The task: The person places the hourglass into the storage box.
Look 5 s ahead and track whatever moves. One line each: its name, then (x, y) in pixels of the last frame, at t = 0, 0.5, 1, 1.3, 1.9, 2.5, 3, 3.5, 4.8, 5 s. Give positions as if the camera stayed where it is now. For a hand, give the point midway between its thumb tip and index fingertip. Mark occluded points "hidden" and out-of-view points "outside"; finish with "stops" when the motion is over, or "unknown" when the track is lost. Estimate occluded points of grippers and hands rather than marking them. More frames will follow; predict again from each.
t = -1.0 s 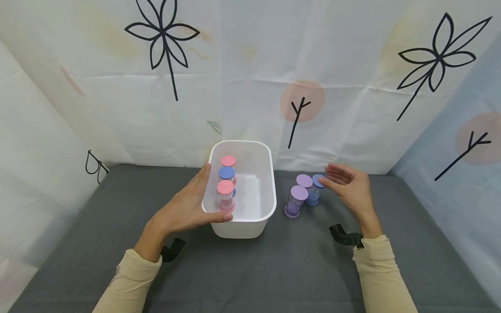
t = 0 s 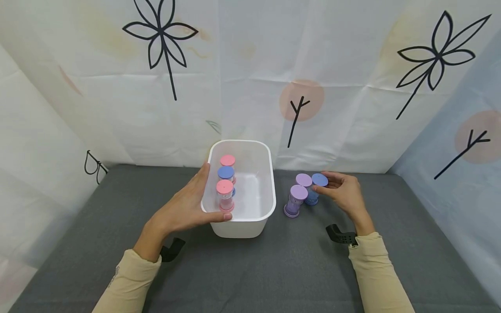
blue hourglass: (315, 190) (316, 189) (325, 184) (332, 176) (322, 177) (303, 186) (281, 192) (245, 186) (226, 205) (225, 206)
right hand: (317, 180) (317, 181) (327, 175) (335, 169) (328, 168) (308, 178) (283, 183) (241, 178) (219, 207) (218, 207)

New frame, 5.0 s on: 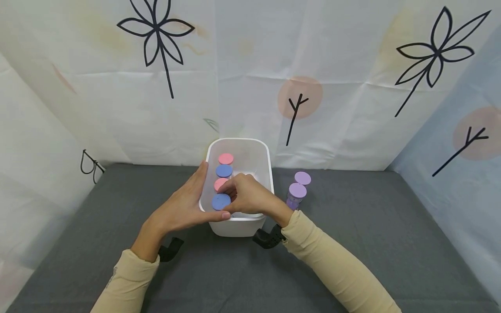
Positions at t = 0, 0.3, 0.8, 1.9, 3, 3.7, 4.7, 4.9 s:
right hand: (216, 207) (216, 207) (216, 208) (228, 185) (294, 172) (311, 172) (302, 178) (300, 178)

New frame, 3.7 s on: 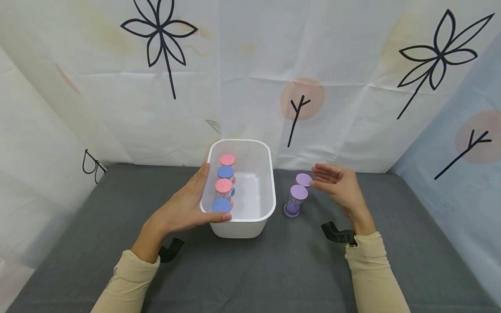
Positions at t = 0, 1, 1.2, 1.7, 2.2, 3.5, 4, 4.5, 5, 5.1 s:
purple hourglass: (302, 184) (302, 184) (301, 185) (304, 183) (304, 183) (310, 170) (285, 181) (256, 189) (249, 199) (248, 199)
right hand: (313, 174) (304, 180) (302, 180) (305, 178) (305, 177) (316, 163) (288, 175) (252, 184) (241, 194) (240, 196)

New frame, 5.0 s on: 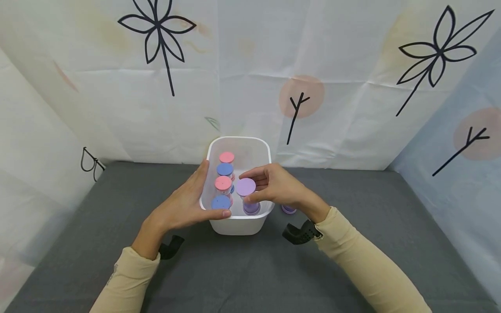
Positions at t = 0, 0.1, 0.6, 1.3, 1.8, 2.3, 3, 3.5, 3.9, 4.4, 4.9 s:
purple hourglass: (249, 197) (248, 197) (242, 204) (242, 207) stops
right hand: (240, 191) (239, 193) (234, 207) (236, 211) (234, 211) (236, 203) (261, 192) (287, 179) (301, 174) (298, 187) (293, 193)

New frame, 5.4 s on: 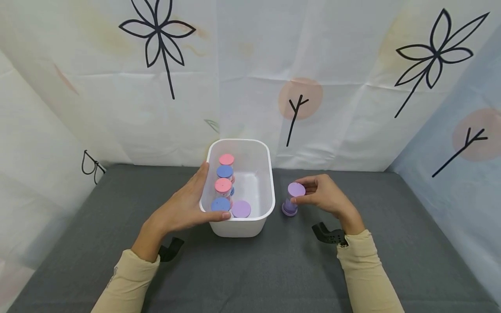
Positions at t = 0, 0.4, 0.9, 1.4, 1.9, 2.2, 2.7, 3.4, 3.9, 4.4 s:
purple hourglass: (293, 199) (295, 192) (304, 181) (301, 174) (279, 170) (259, 170) (245, 178) (244, 185) (243, 189) (241, 191)
right hand: (292, 194) (294, 188) (305, 176) (307, 170) (283, 165) (259, 162) (241, 170) (236, 183) (236, 186) (236, 187)

